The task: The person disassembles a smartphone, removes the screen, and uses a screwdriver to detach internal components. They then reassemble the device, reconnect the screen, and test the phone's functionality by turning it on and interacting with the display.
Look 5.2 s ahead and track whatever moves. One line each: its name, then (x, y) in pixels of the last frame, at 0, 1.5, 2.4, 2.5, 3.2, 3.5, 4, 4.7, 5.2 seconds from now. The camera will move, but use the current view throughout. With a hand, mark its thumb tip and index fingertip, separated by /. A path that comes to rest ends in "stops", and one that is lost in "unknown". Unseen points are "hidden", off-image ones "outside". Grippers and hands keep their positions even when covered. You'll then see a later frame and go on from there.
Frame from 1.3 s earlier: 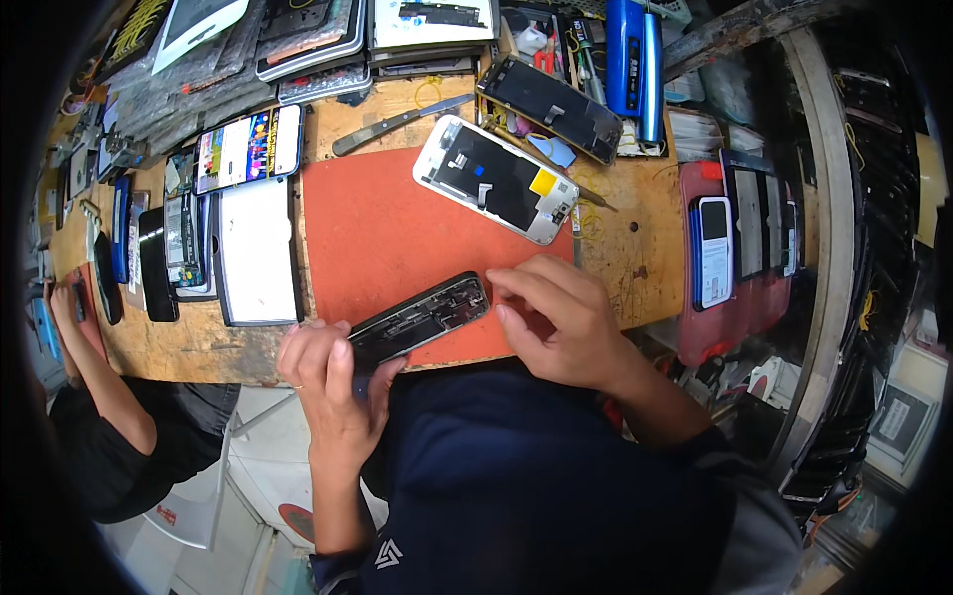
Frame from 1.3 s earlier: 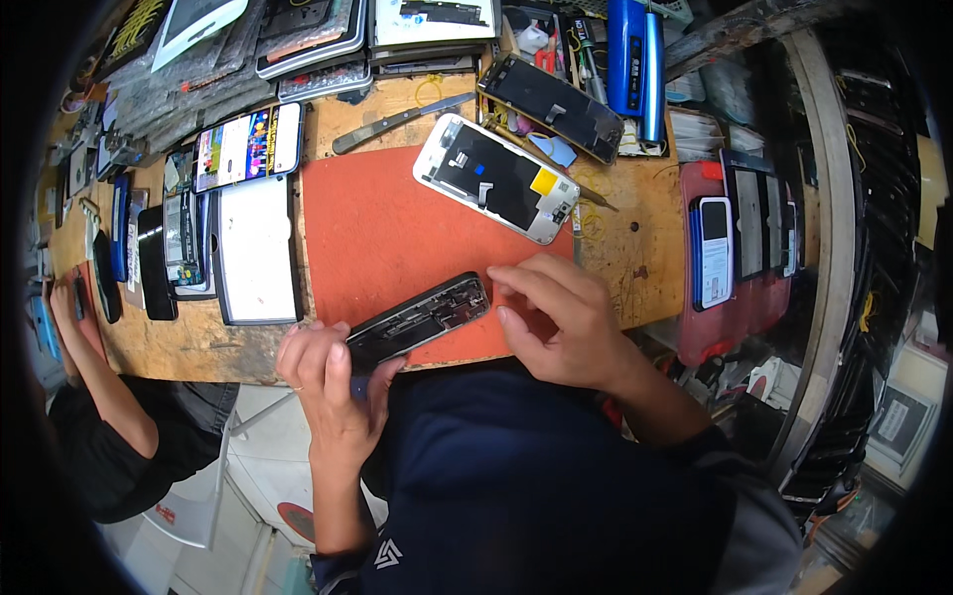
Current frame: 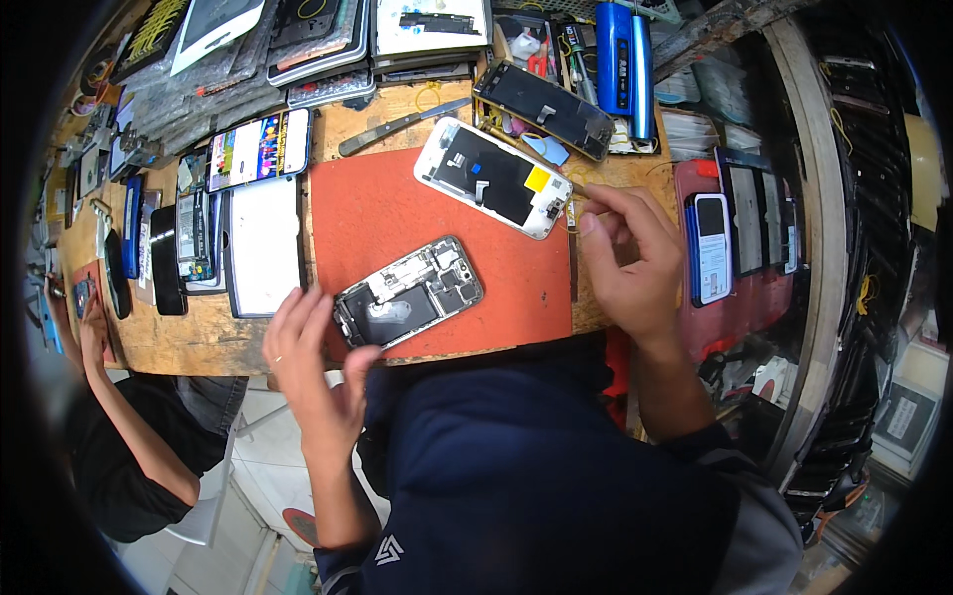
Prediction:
opened smartphone body: (407, 297) (410, 302) (410, 302) (410, 302) (424, 289) (425, 288) (421, 291) (405, 297) (407, 298)
phone screen with yellow sticker: (491, 177) (470, 196) (502, 328) (515, 325) (567, 199) (566, 198) (553, 196) (372, 268) (375, 274)
left hand: (370, 340)/(322, 301) (341, 317)/(342, 294) (510, 383)/(533, 390) (523, 387)/(550, 390) (450, 312)/(427, 262) (452, 313)/(428, 266) (433, 307)/(411, 263) (381, 329)/(382, 297) (390, 320)/(392, 287)
right hand: (585, 221)/(590, 189) (535, 202)/(516, 176) (562, 303)/(530, 294) (580, 298)/(544, 293) (619, 231)/(603, 207) (616, 227)/(601, 203) (607, 233)/(602, 206) (428, 238)/(411, 233) (428, 248)/(412, 243)

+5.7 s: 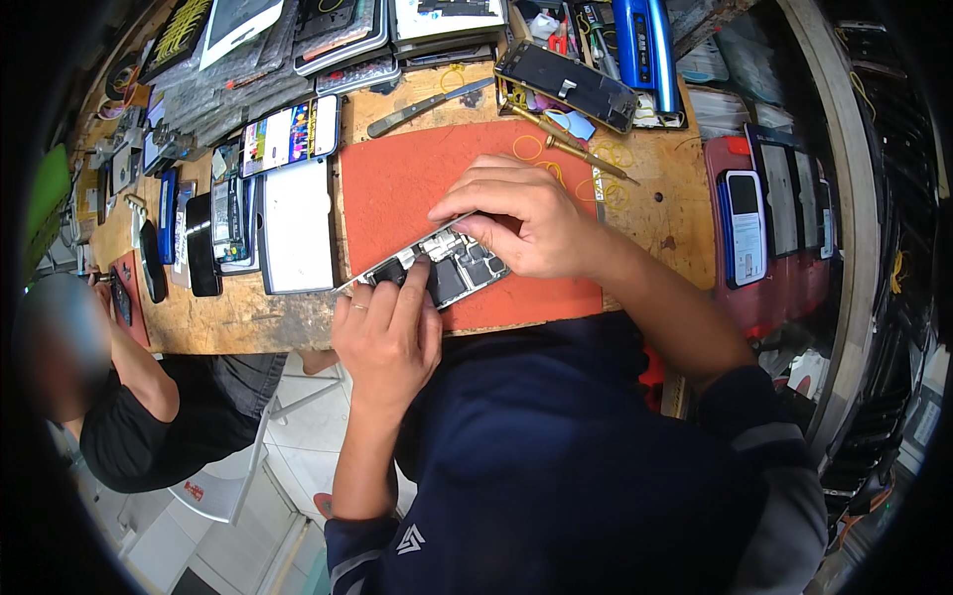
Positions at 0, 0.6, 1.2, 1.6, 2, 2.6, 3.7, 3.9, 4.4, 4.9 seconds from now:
opened smartphone body: (438, 271) (439, 271) (439, 270) (439, 289) (439, 300) (442, 296) (438, 283) (438, 284) (439, 283) (413, 263)
phone screen with yellow sticker: (407, 248) (408, 247) (410, 248) (426, 267) (434, 275) (434, 259) stops
phone screen with dark worn backing: (566, 86) (566, 86) (566, 86) (566, 86) (566, 86) (566, 86) (566, 86) (554, 84) (555, 92) (570, 107)
left hand: (416, 298)/(419, 259) (414, 302)/(416, 259) (411, 299)/(424, 256) (453, 310)/(446, 300) (457, 311)/(458, 302) (459, 308)/(460, 315) (443, 297)/(442, 307) (445, 298)/(445, 309) (443, 298)/(441, 312) (418, 280)/(413, 286)
right hand: (459, 227)/(440, 218) (465, 227)/(442, 214) (464, 231)/(447, 216) (483, 255)/(451, 223) (501, 270)/(447, 233) (536, 153)/(505, 119) (572, 128)/(604, 90) (580, 140)/(620, 83) (576, 147)/(615, 82) (607, 197)/(671, 100)

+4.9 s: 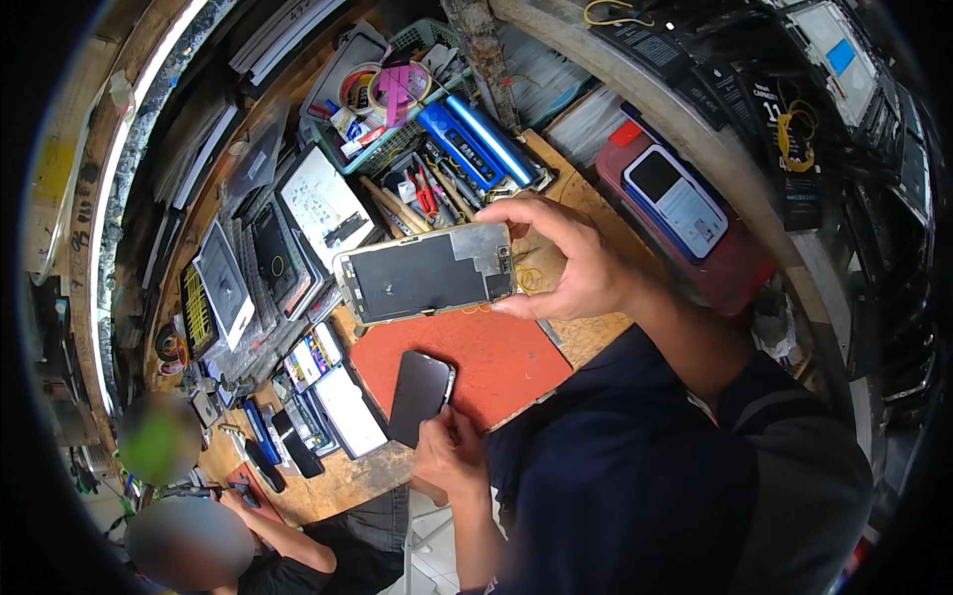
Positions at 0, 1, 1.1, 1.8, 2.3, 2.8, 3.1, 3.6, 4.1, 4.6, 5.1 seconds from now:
opened smartphone body: (433, 403) (430, 401) (430, 401) (401, 391) (388, 375) (390, 372) (390, 371) (402, 356) (397, 357) stops
phone screen with yellow sticker: (420, 399) (420, 399) (420, 399) (385, 388) (378, 373) (379, 373) (376, 374) (387, 360) (381, 363) stops
phone screen with dark worn backing: (427, 272) (482, 250) (483, 250) (504, 263) (465, 381) stops
gold precision screwdriver: (440, 278) (440, 278) (440, 278) (440, 278) (440, 278) (429, 292) (416, 326) (478, 237) (486, 243) (496, 250) (496, 250)
gold precision screwdriver: (475, 283) (475, 283) (475, 283) (475, 283) (475, 283) (475, 283) (475, 283) (475, 283) (470, 250) (478, 321) (484, 331)
left hand: (449, 411)/(446, 417) (458, 421)/(459, 433) (450, 430)/(447, 440) (414, 405)/(334, 367) (404, 393)/(333, 345) (407, 392)/(338, 347) (406, 388)/(341, 344) (414, 374)/(352, 327) (412, 375)/(349, 334) (409, 372)/(320, 333) (409, 376)/(323, 340)
right hand: (503, 302)/(478, 213) (551, 274)/(530, 192) (552, 273)/(531, 190) (566, 275)/(542, 196) (508, 380)/(466, 325) (435, 293)/(438, 291) (435, 318)/(420, 317) (493, 236)/(491, 229) (488, 256)/(479, 238) (486, 316)/(480, 302) (488, 335)/(482, 321)

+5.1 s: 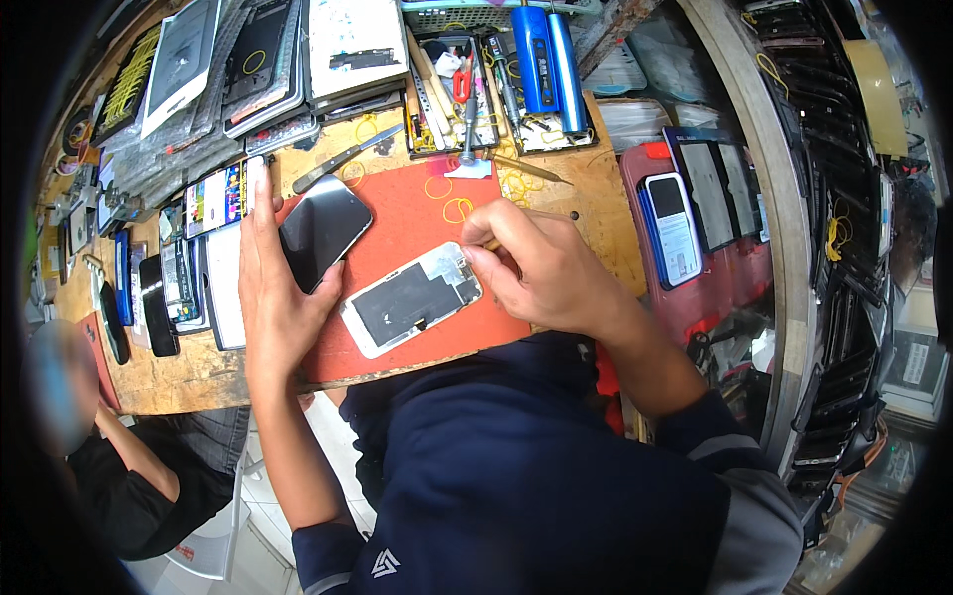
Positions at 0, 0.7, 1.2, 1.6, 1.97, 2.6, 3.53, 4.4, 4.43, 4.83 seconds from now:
gold precision screwdriver: (488, 245) (478, 251) (470, 256) (475, 267) (475, 270) hidden (478, 261) (503, 231) (503, 230) (503, 223)
left hand: (330, 265)/(257, 174) (328, 263)/(265, 168) (330, 259)/(267, 163) (330, 259)/(266, 163) (331, 261)/(266, 164) (330, 262)/(265, 167) (342, 277)/(271, 188) (229, 290)/(230, 291) (225, 291)/(226, 289) (239, 237)/(238, 214)
right hand: (469, 254)/(477, 235) (470, 267)/(463, 250) (483, 263)/(474, 241) (487, 263)/(499, 247) (485, 264)/(496, 251) (475, 271)/(487, 261) (488, 265)/(497, 249) (507, 220)/(535, 217) (508, 218)/(534, 215) (505, 211)/(525, 207)

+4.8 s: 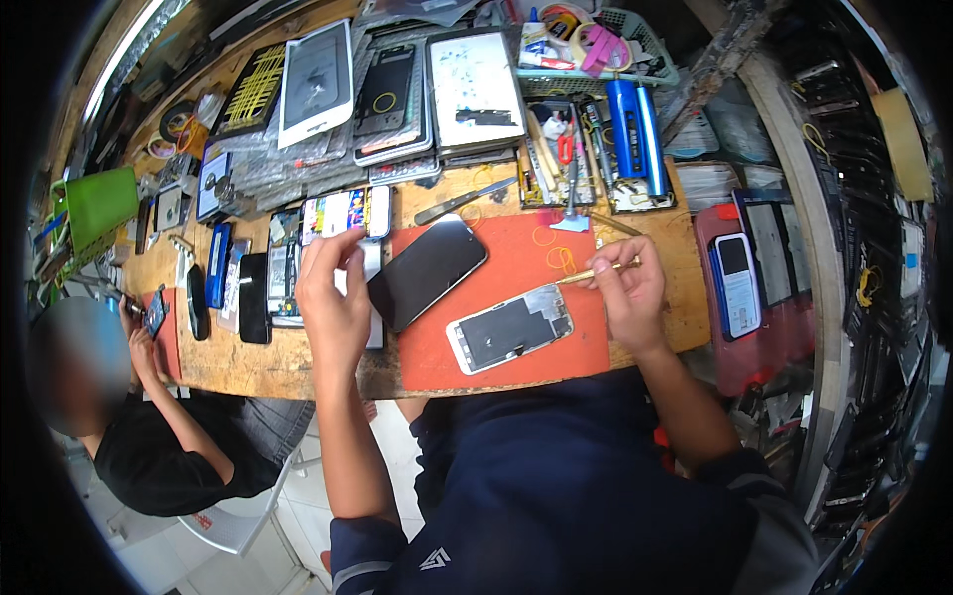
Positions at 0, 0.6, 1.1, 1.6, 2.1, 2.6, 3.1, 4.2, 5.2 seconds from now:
opened smartphone body: (429, 278) (429, 278) (429, 278) (429, 278) (446, 266) (511, 333) (505, 339) (464, 336) (502, 334)
phone screen with yellow sticker: (426, 272) (426, 272) (426, 272) (426, 272) (442, 260) (506, 326) (498, 330) (451, 285) (475, 323)
phone screen with dark worn backing: (509, 329) (509, 329) (509, 329) (509, 329) (517, 342) (573, 200) (541, 210) stops
gold precision screwdriver: (593, 272) (579, 271) (569, 262) (565, 256) (574, 265) stops
left hand: (356, 253)/(360, 233) (466, 57)/(471, 36) (337, 261)/(337, 239) (334, 283)/(329, 264) (441, 301)/(415, 224) (498, 364)/(483, 292) (476, 385)/(452, 326) (413, 329)/(417, 308) (450, 370)/(447, 331)
right hand: (595, 262)/(613, 260) (582, 270)/(598, 270) (579, 275)/(580, 270) (579, 282)/(580, 268) (537, 368)/(517, 309) (584, 236)/(599, 182) (559, 316)/(544, 281) (482, 364)/(476, 331) (627, 321)/(622, 313)

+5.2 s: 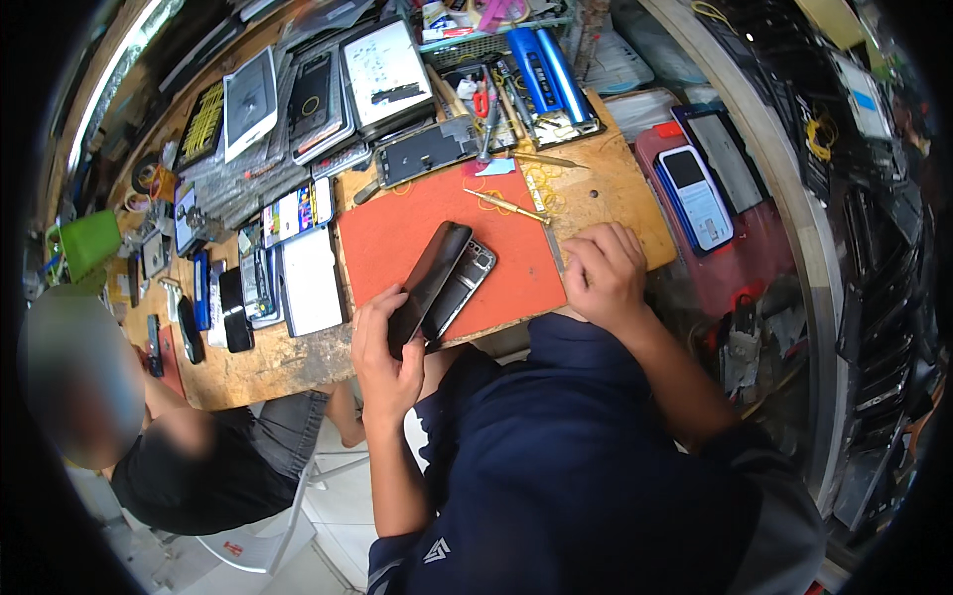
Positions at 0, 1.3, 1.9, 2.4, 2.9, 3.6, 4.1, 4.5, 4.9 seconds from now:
opened smartphone body: (459, 292) (437, 299) (320, 280) (322, 290) (317, 289) (315, 288) (318, 288) (330, 282) (326, 285)
phone screen with yellow sticker: (429, 286) (430, 294) (316, 275) (318, 285) (314, 284) (312, 284) (314, 284) (327, 277) (321, 281)
phone screen with dark worn backing: (426, 152) (426, 152) (424, 209) (442, 280) stops
gold precision screwdriver: (508, 205) (508, 205) (508, 205) (508, 205) (520, 208) (506, 238) (503, 226) hidden hidden
left hand: (415, 336)/(403, 297) (437, 321)/(395, 256) (318, 303)/(289, 239) (321, 310)/(293, 247) (318, 310)/(292, 248) (315, 311)/(291, 249) (317, 309)/(293, 248) (328, 305)/(294, 242) (299, 312)/(260, 275)
right hand: (583, 254)/(573, 246) (468, 192)/(457, 146) (459, 232)/(436, 169) (533, 214)/(540, 194) (522, 215)/(517, 201) (501, 235)/(504, 215) (494, 236)/(494, 219) (489, 268)/(502, 260) (498, 261)/(512, 257)

